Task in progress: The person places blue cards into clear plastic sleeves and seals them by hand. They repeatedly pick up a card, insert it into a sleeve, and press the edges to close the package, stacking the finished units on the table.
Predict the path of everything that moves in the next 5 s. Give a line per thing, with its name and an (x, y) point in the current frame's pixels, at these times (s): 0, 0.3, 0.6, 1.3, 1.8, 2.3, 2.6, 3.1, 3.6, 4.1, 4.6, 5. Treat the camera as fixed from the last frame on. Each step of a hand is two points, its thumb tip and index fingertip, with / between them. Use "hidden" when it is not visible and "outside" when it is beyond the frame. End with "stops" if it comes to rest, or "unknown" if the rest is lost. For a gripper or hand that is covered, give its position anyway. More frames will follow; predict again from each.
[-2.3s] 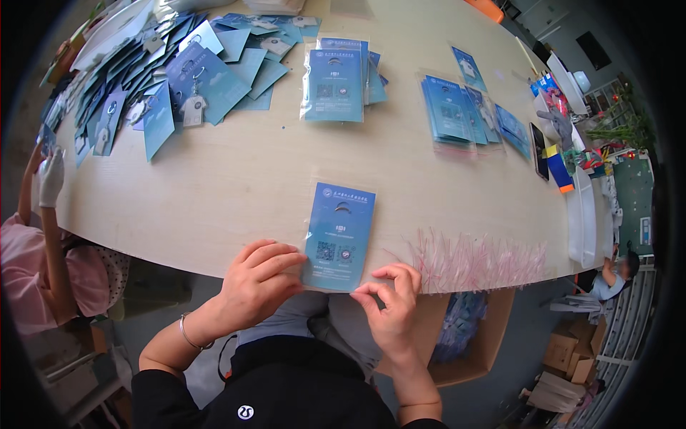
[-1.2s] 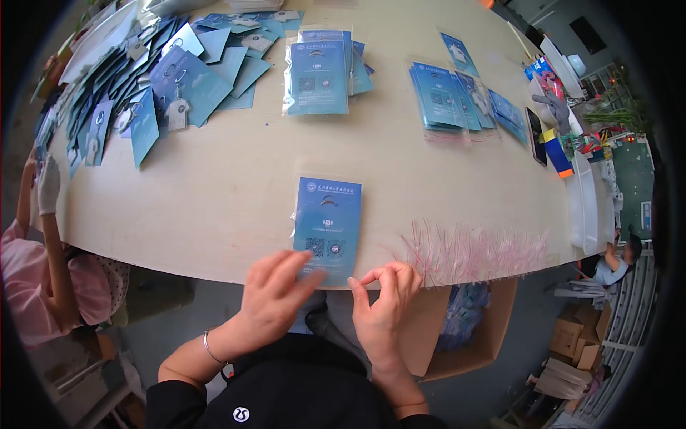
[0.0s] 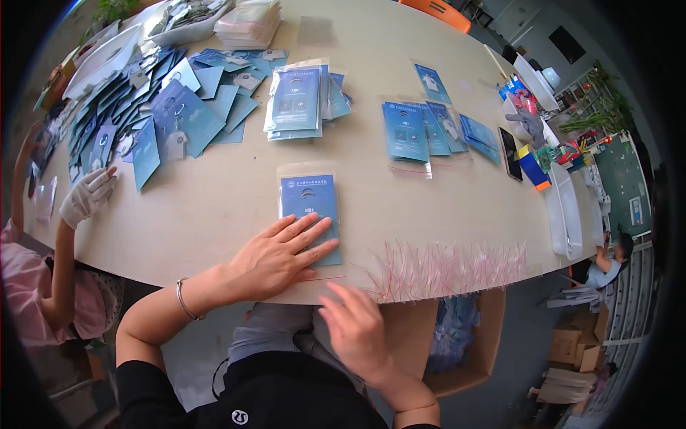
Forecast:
blue card in clear sleeve: (310, 218) (307, 220) (303, 219) (313, 217) (307, 235) (301, 251) (302, 252) (305, 252) (304, 253) (306, 252) (308, 250) (295, 223)
left hand: (313, 274)/(334, 240) (311, 276)/(332, 242) (305, 276)/(326, 241) (292, 275)/(321, 240) (298, 290)/(324, 258) (289, 317)/(304, 279) (272, 311)/(270, 302) (275, 304)/(269, 294) (274, 300)/(265, 292) (273, 297)/(266, 294) (301, 316)/(326, 294) (286, 274)/(302, 265)
right hand: (320, 310)/(326, 288) (344, 280)/(347, 272) (333, 312)/(340, 307) (533, 275)/(530, 276) (534, 272)/(535, 272) (335, 306)/(329, 300) (329, 307)/(331, 301) (328, 306)/(337, 302) (328, 302)/(338, 304) (329, 299)/(339, 304) (338, 297)/(346, 291) (357, 204)/(387, 173)

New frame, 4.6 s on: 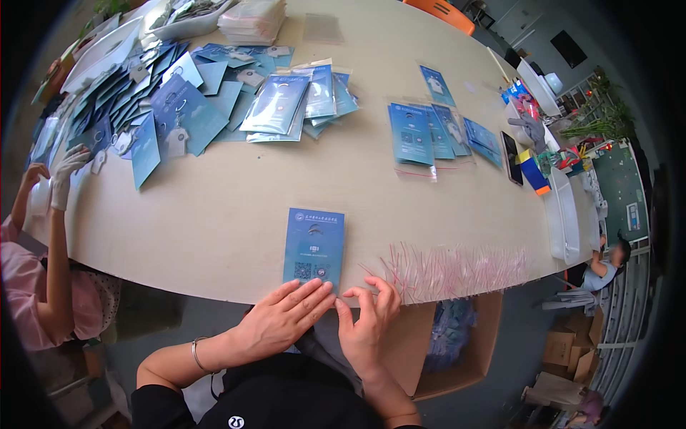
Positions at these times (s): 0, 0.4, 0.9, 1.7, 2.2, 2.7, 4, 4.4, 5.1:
blue card in clear sleeve: (313, 253) (302, 228) (286, 108) stops
blue card in clear sleeve: (412, 133) (410, 139) (320, 219) (294, 220) (299, 221) (304, 248) (313, 251) stops
left hand: (304, 319)/(330, 298) (291, 279)/(308, 269) (320, 267)/(347, 241) (300, 282)/(324, 251) (299, 285)/(328, 254) (306, 309)/(330, 270) (272, 300)/(269, 291) (270, 297)/(269, 291) (274, 295)/(268, 293)
right hand: (341, 300)/(350, 295) (362, 207)/(392, 176) (295, 318)/(311, 286) (487, 290)/(485, 289) (532, 280)/(529, 279) (338, 309)/(331, 295) (329, 299)/(341, 299) stops

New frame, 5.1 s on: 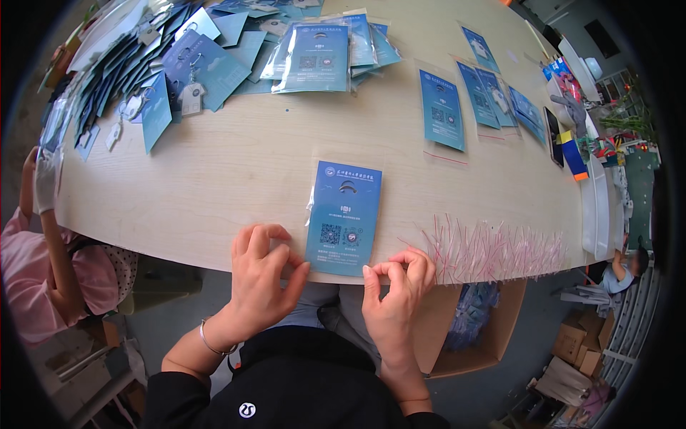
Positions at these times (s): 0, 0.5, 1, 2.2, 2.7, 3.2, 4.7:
blue card in clear sleeve: (344, 219) (340, 217) (318, 74) (324, 60) stops
blue card in clear sleeve: (442, 110) (442, 110) (420, 136) (339, 180) (343, 183) (341, 225) (349, 223)
left hand: (300, 266)/(294, 265) (329, 289)/(361, 264) (313, 151)/(347, 128) (327, 249)/(359, 212) (327, 249)/(361, 213) (330, 284)/(360, 246) (307, 269)/(298, 263)
right hand: (363, 269)/(376, 273) (375, 266)/(392, 259) (348, 225)/(387, 183) (518, 289)/(516, 290) (559, 268)/(558, 268) (390, 289)/(380, 274) (365, 276)/(378, 279)

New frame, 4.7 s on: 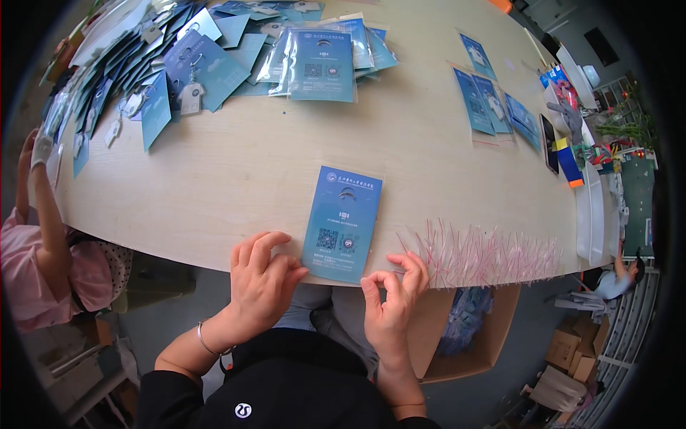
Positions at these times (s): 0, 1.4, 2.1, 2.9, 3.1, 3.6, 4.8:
blue card in clear sleeve: (343, 225) (317, 212) (325, 52) stops
blue card in clear sleeve: (473, 102) (475, 104) (335, 188) (329, 183) (320, 180) (329, 193) (336, 223)
left hand: (300, 270)/(292, 264) (315, 275)/(350, 271) (335, 252)/(364, 217) (316, 248)/(351, 215) (309, 247)/(345, 213) (324, 256)/(354, 224) (293, 280)/(284, 268)
right hand: (358, 279)/(371, 282) (447, 150)/(474, 136) (361, 281)/(367, 263) (561, 276)/(558, 276) (553, 267)/(553, 270) (561, 261)/(566, 257) (348, 286)/(361, 285)

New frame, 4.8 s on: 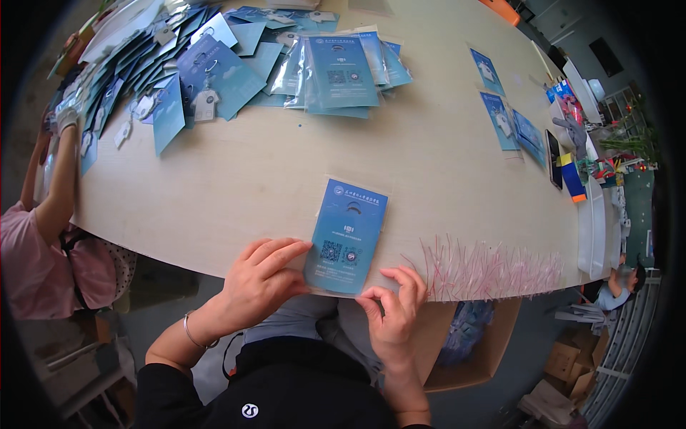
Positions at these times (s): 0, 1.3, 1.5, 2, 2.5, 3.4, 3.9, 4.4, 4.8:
blue card in clear sleeve: (346, 236) (345, 234) (336, 243) (346, 70) stops
blue card in clear sleeve: (499, 121) (499, 121) (499, 121) (500, 149) (384, 187) (350, 214) (356, 213) (343, 208) (343, 208)
left hand: (303, 291)/(294, 279) (325, 301)/(357, 278) (316, 302)/(346, 288) (328, 123)/(363, 106) (371, 217)/(408, 195) (345, 266)/(373, 235) (340, 267)/(373, 238) (323, 262)/(357, 234) (324, 261)/(360, 236)
right hand: (356, 297)/(369, 296) (365, 285)/(375, 282) (402, 269)/(407, 258) (459, 170)/(488, 165) (333, 273)/(367, 229) (390, 302)/(393, 296) (360, 333)/(369, 330) (557, 290)/(556, 292) (560, 289)/(557, 288)

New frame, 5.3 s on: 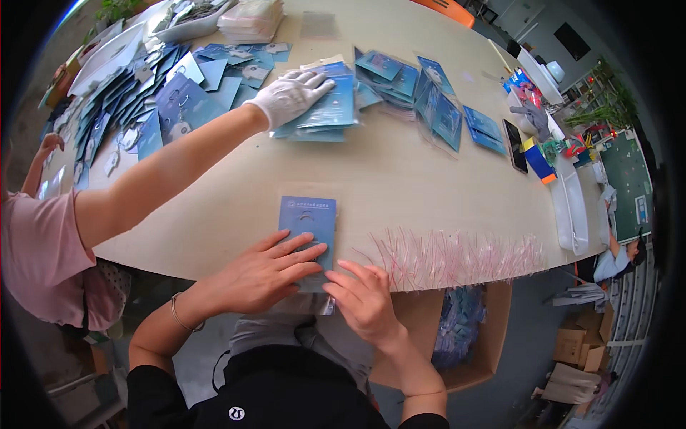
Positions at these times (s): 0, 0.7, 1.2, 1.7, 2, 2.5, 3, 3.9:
blue card in clear sleeve: (305, 243) (304, 239) (305, 237) (305, 236) (306, 238) (357, 187) (306, 151) (267, 171)
bunch of sleeved blue cards: (322, 120) (322, 120) (322, 120) (322, 120) (322, 120) (421, 175) (346, 154) (296, 182)
left hand: (295, 291)/(315, 267) (277, 294)/(272, 285) (275, 285)/(269, 285) (291, 291)/(303, 272) (301, 298)/(325, 277) (358, 229)/(380, 206) (335, 222)/(345, 189) (264, 179)/(215, 153)
right hand: (338, 296)/(330, 288) (332, 293)/(341, 291) (330, 285)/(342, 291) (331, 283)/(349, 281) (336, 279)/(342, 275) (434, 199)/(454, 158) (371, 143)/(380, 114) (284, 161)/(331, 141)

